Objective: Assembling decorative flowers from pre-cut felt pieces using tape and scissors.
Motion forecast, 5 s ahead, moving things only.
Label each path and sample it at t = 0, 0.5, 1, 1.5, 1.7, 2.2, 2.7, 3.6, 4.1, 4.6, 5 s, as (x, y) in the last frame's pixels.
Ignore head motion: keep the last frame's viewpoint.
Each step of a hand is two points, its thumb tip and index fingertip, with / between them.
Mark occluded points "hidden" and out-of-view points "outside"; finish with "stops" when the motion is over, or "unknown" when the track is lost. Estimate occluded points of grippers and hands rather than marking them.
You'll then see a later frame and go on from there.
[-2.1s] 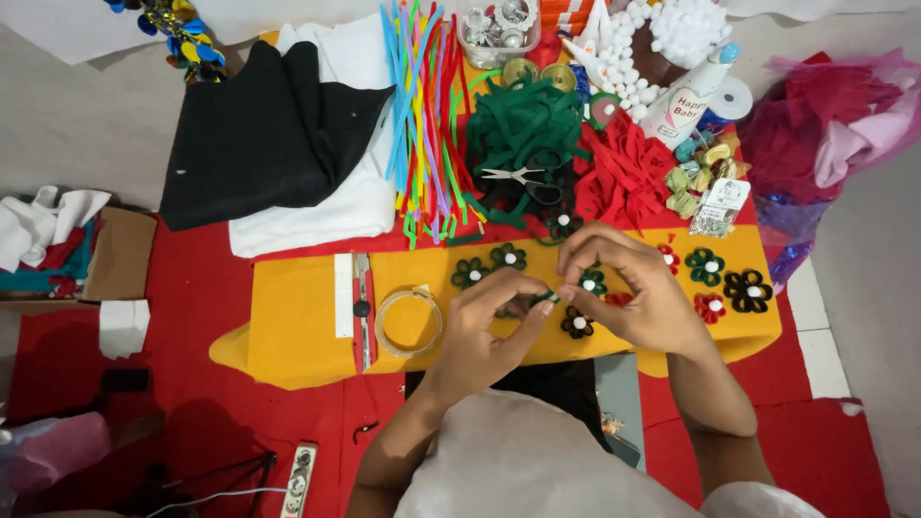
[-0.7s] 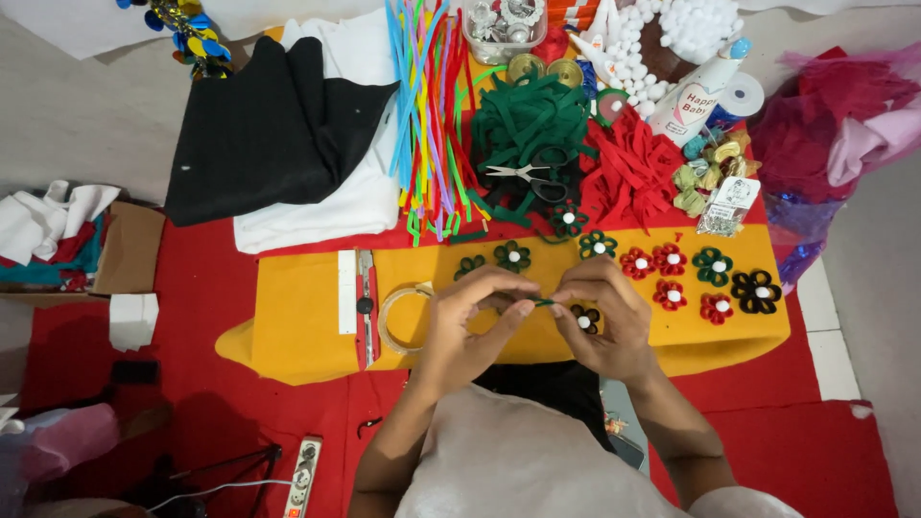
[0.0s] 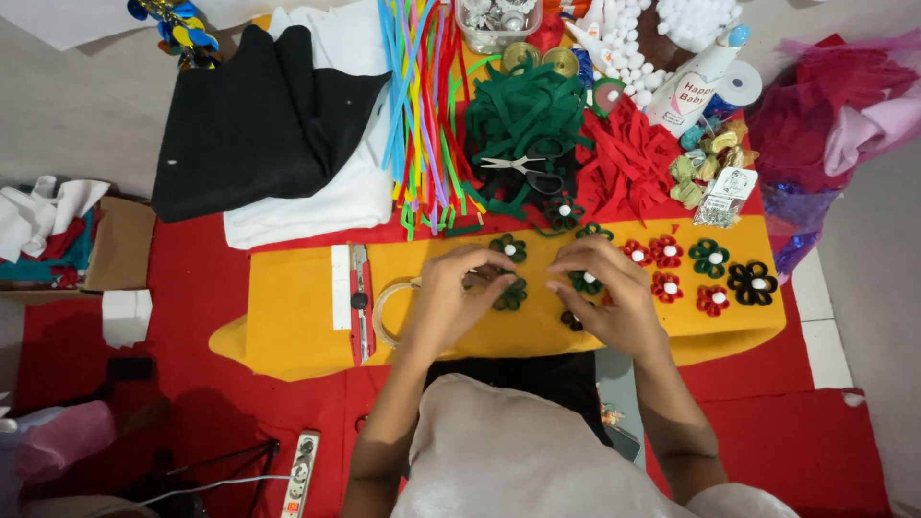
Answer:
left hand: (510, 279)/(514, 266) (505, 273)/(506, 272) (505, 277)/(506, 268) (498, 296)/(500, 288) (496, 294)/(496, 281) (499, 292)/(495, 288) (496, 319)/(495, 276) (498, 315)/(495, 272) (501, 317)/(496, 275) (496, 296)/(495, 290) (499, 293)/(495, 290)
right hand: (546, 275)/(545, 267) (550, 280)/(551, 276) (537, 286)/(534, 282) (523, 290)/(526, 286) (523, 291)/(527, 287) (521, 293)/(527, 290) (522, 306)/(523, 291) (526, 309)/(527, 284) (516, 310)/(519, 287) (517, 293)/(525, 290) (518, 291)/(524, 290)

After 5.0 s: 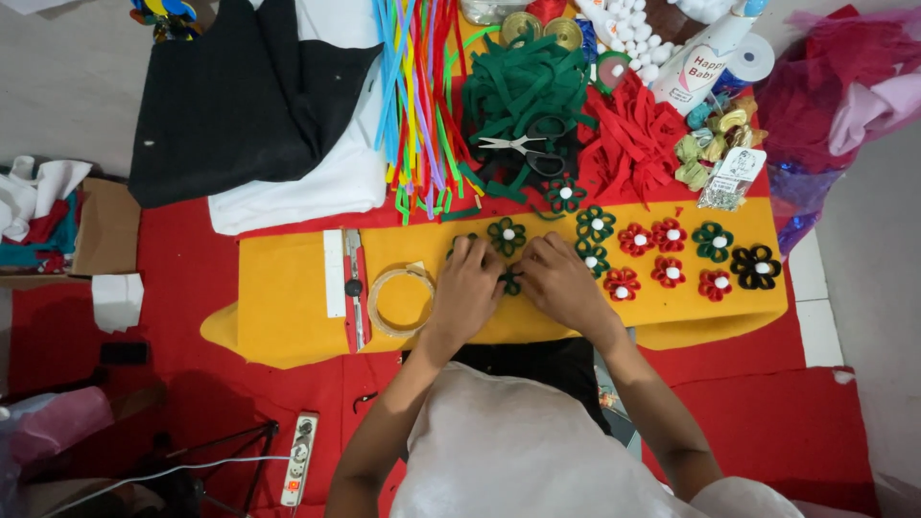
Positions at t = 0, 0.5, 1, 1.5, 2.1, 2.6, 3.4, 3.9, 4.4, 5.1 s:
left hand: (499, 279)/(494, 275) (501, 283)/(498, 272) (494, 296)/(497, 258) (504, 306)/(494, 249) (426, 272)/(422, 248) stops
right hand: (518, 276)/(525, 276) (521, 273)/(520, 273) (523, 296)/(531, 277) (540, 300)/(528, 269) (643, 35)/(625, 5) (645, 15)/(636, 6) (508, 279)/(508, 263) (508, 277)/(508, 263) (505, 280)/(512, 270) (523, 259)/(522, 249)

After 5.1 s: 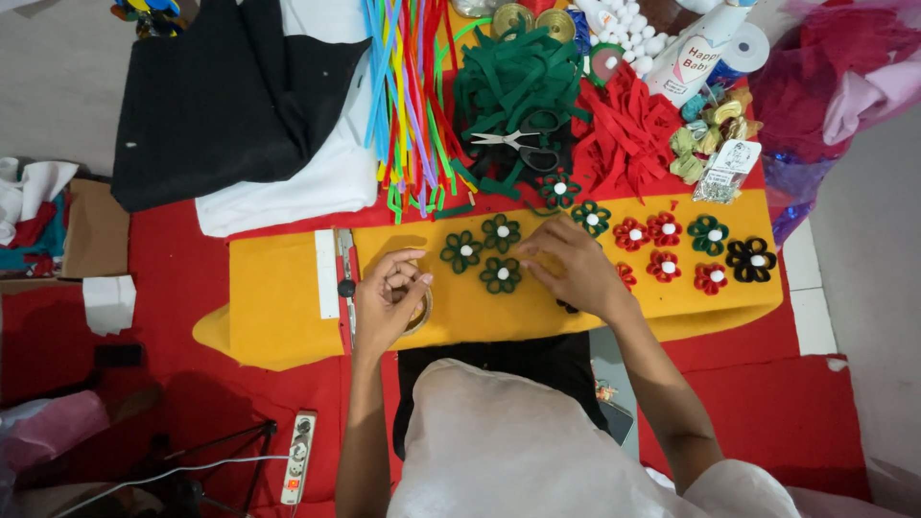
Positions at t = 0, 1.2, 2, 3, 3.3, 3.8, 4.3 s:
roll of yellowish tape: (399, 301) (399, 301) (400, 302) (419, 325) (438, 336) (467, 347) (488, 359)
black-handled scissors: (518, 141) (518, 141) (520, 139) (572, 274) (566, 305) (580, 322) (584, 343)
left hand: (425, 278)/(421, 254) (420, 279)/(413, 263) (434, 328)/(400, 263) (346, 309)/(451, 272) (371, 299)/(478, 272) (417, 307)/(500, 308) (462, 314)/(513, 324)
right hand: (519, 261)/(518, 251) (539, 250)/(534, 245) (541, 163)/(538, 127) (523, 281)/(550, 274) (505, 311)/(511, 279) (516, 327)/(526, 298) (530, 344)/(540, 337)

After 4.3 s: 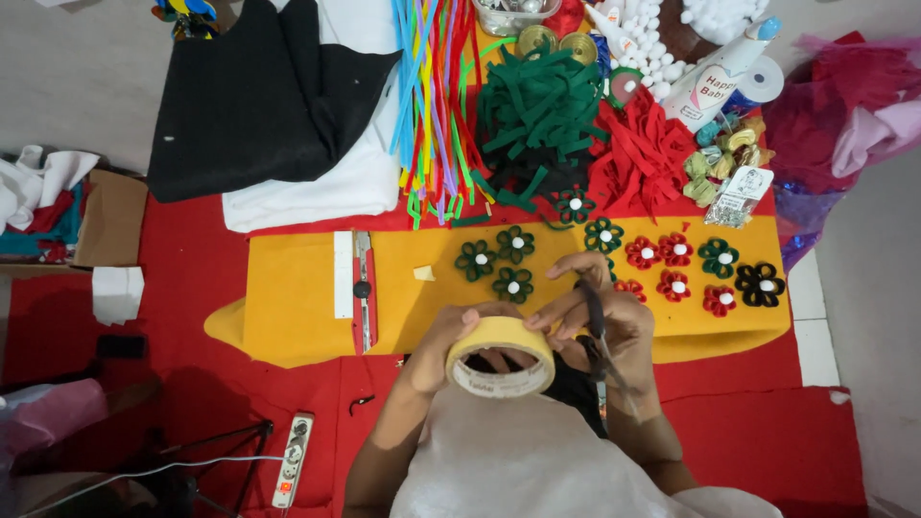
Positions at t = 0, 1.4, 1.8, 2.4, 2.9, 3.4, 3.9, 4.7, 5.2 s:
roll of yellowish tape: (499, 358) (494, 354) (491, 354) (495, 357) (476, 353) (473, 352) (475, 353) (482, 337) (484, 341)
black-handled scissors: (599, 342) (591, 311) (583, 306) (581, 309) (580, 312) (574, 311) (569, 309) (599, 271) (584, 299)
left hand: (477, 313)/(524, 326) (465, 306)/(509, 334) (466, 312)/(507, 333) (475, 311)/(510, 334) (460, 309)/(491, 331) (453, 308)/(486, 331) (453, 312)/(485, 335) (453, 284)/(480, 303) (464, 292)/(491, 318)
right hand: (543, 344)/(554, 337) (532, 307)/(538, 291) (525, 307)/(543, 305) (523, 313)/(525, 304) (517, 312)/(512, 298) (511, 314)/(510, 307) (511, 326)/(509, 299) (556, 302)/(550, 307) (524, 274)/(519, 273)

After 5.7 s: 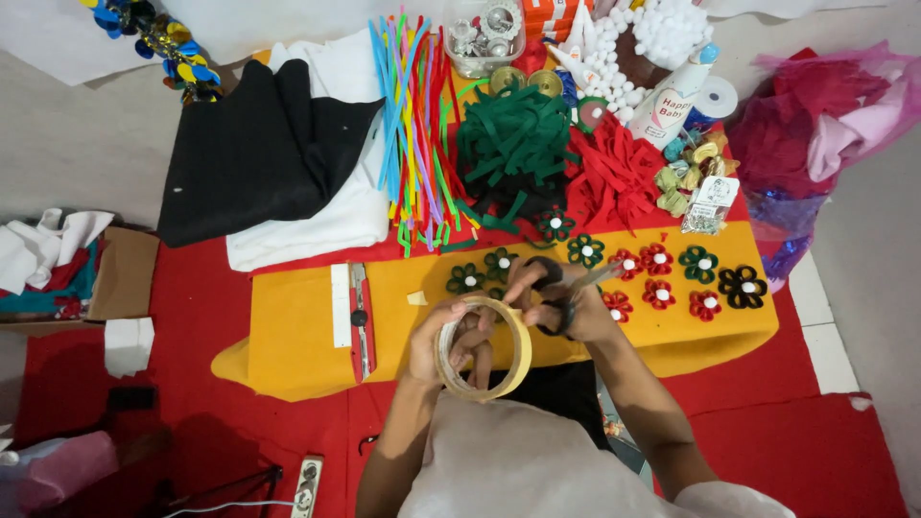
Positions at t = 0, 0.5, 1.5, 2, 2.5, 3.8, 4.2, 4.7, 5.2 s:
roll of yellowish tape: (482, 348) (485, 340) (484, 340) (496, 333) (441, 314) (476, 315) (478, 300) (496, 300) (513, 305)
black-handled scissors: (568, 291) (576, 293) (576, 298) (597, 291) (704, 302) (560, 284) (579, 309) (623, 274) (612, 275)
left hand: (454, 302)/(482, 324) (459, 297)/(490, 321) (465, 296)/(498, 320) (473, 282)/(501, 308) (421, 261)/(443, 271) (452, 276)/(474, 298) (450, 262)/(469, 284) (485, 264)/(508, 291) (545, 329)/(540, 290)
right hand: (516, 320)/(506, 298) (506, 304)/(499, 290) (511, 309)/(516, 297) (519, 290)/(521, 290) (619, 291)/(626, 294) (503, 286)/(507, 278) (522, 279)/(522, 279) (554, 283)/(561, 282) (552, 302)/(549, 289)

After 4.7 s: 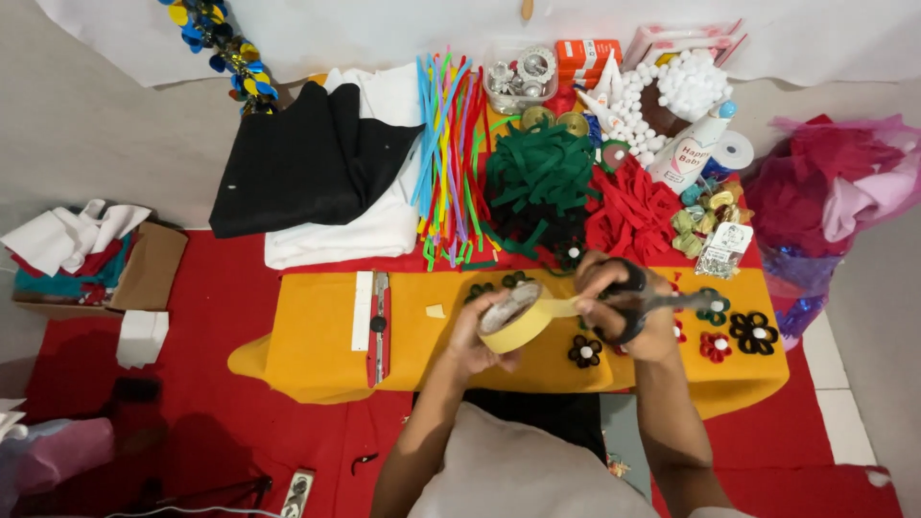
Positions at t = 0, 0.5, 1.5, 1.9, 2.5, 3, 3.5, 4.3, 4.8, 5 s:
roll of yellowish tape: (515, 317) (535, 317) (409, 323) (404, 317) stops
black-handled scissors: (638, 302) (629, 301) (542, 435) (530, 440) (582, 217) (542, 206) stops
red felt strip: hidden hidden hidden hidden hidden hidden (637, 208) (509, 316) (433, 335) hidden
left hand: (504, 285)/(524, 314) (561, 345)/(559, 308) (403, 284)/(408, 276) (409, 275)/(405, 278) (406, 300)/(408, 295) (409, 316)/(407, 311) (418, 323)/(417, 316) (518, 324)/(511, 300) (416, 314)/(391, 281) (471, 318)/(469, 302)
right hand: (572, 304)/(579, 304) (570, 320)/(568, 307) (559, 455)/(541, 445) (546, 454)/(527, 437) (583, 249)/(596, 221) (619, 200)/(624, 184) (627, 201)/(634, 199) (521, 333)/(533, 323) (571, 303)/(568, 289) (553, 311)/(545, 291)

